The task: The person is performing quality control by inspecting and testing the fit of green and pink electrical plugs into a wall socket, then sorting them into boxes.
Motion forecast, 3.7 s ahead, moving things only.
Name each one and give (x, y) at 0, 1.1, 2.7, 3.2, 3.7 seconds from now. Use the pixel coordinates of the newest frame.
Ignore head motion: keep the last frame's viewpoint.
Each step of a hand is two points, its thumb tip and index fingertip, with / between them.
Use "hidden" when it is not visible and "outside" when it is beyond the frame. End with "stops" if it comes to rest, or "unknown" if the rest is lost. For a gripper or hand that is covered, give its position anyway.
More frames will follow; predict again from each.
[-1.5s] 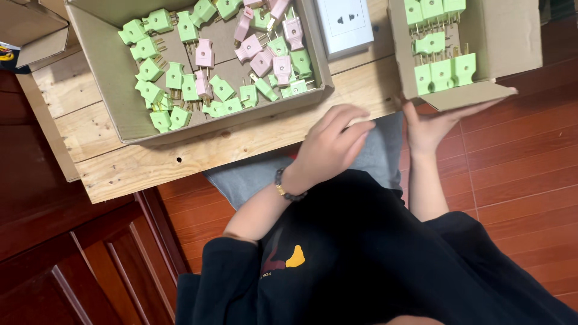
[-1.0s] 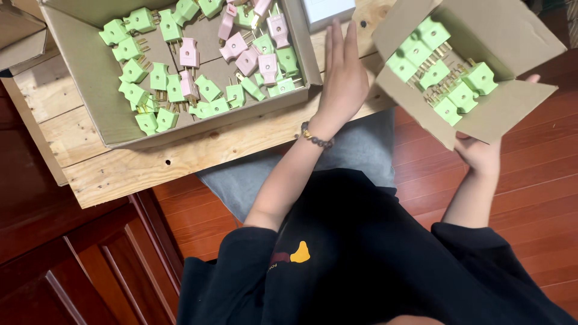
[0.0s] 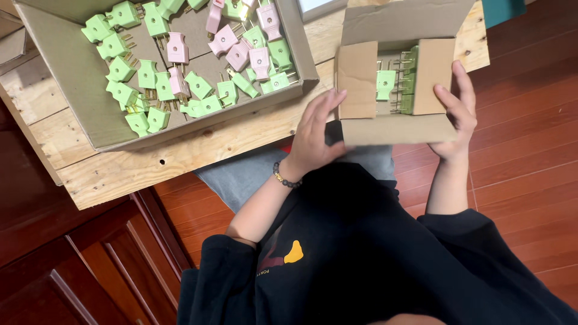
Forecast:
left hand: (353, 148)/(334, 96) (367, 119)/(362, 95) (272, 142)/(268, 131) (270, 143)/(271, 138) (264, 139)/(265, 134)
right hand: (422, 125)/(437, 88) (432, 91)/(432, 74) unknown

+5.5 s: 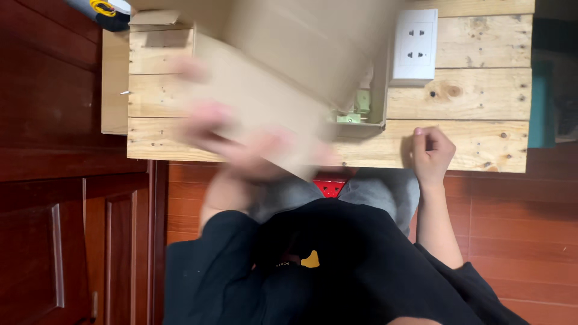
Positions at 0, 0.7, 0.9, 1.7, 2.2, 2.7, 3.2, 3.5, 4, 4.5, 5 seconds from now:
empty small cardboard box: (289, 77) (506, 117) (506, 117) (494, 112) (499, 109) (491, 117) stops
left hand: (382, 105)/(360, 119) (474, 218)/(482, 194) (482, 184)/(491, 156) (457, 164)/(461, 129) (493, 87)/(519, 62) unknown
right hand: (433, 136)/(435, 150) (517, 169)/(543, 155) (508, 161)/(499, 146) (459, 168)/(489, 169) (462, 167)/(493, 168) (490, 170)/(528, 133) (461, 167)/(483, 138) (337, 263)/(313, 245) outside/(225, 324) outside/(374, 320) (417, 315)/(405, 298)

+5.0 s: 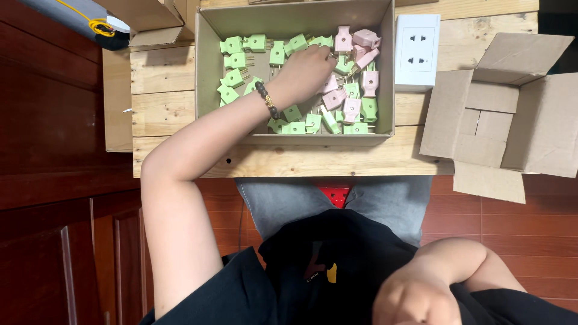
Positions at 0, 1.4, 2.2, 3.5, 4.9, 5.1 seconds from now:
pink electrical plug: (329, 60) hidden (393, 69) (386, 58) (374, 55) (379, 61)
left hand: (318, 72)/(320, 73) (345, 81)/(345, 71) (375, 90)/(373, 47) (360, 73)/(356, 24) (379, 76)/(375, 29) (382, 76)/(379, 29)
right hand: outside/(429, 318) outside/(436, 306) (398, 106)/(422, 35) (397, 86)/(420, 36) (377, 95)/(401, 39) (378, 90)/(398, 41)

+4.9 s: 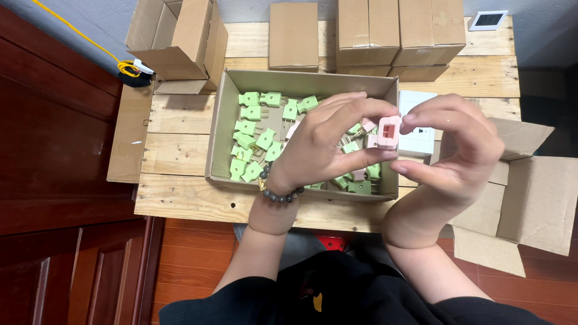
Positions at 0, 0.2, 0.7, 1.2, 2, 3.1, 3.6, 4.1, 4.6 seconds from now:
pink electrical plug: (389, 132) (394, 138) (387, 141) (388, 135) (388, 142) (404, 122) (388, 130) (397, 126) (395, 138)
left hand: (395, 153)/(393, 116) (396, 152)/(397, 116) (389, 175)/(369, 122) (384, 138)/(383, 109) (402, 157)/(398, 122) (387, 143)/(390, 112) (388, 153)/(381, 115) (384, 159)/(374, 113) (376, 158)/(380, 127)
right hand: (390, 164)/(412, 121) (392, 161)/(409, 123) (403, 161)/(408, 129) (402, 158)/(418, 125) (387, 143)/(374, 121) (413, 124)/(412, 106) (410, 122)/(388, 100) (433, 143)/(422, 114) (425, 157)/(419, 137)

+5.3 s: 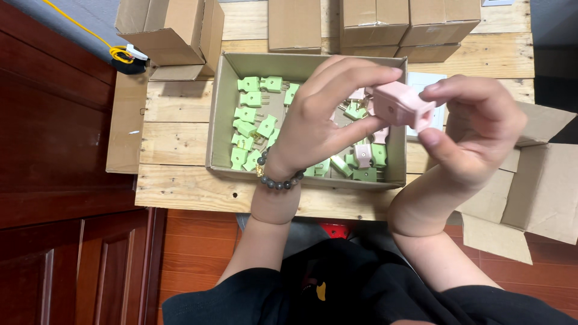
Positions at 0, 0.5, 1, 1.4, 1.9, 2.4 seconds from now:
pink electrical plug: (402, 106) (402, 105) (394, 99) (390, 103) (395, 99) (394, 104)
left hand: (392, 117)/(395, 77) (392, 115)/(396, 75) (394, 127)/(386, 73) (401, 124)/(401, 83) (400, 114)/(397, 74) (398, 131)/(382, 75)
right hand: (425, 131)/(438, 92) (427, 122)/(431, 89) (414, 105)/(419, 83) (417, 109)/(407, 92) (417, 121)/(435, 99) (426, 114)/(444, 93)

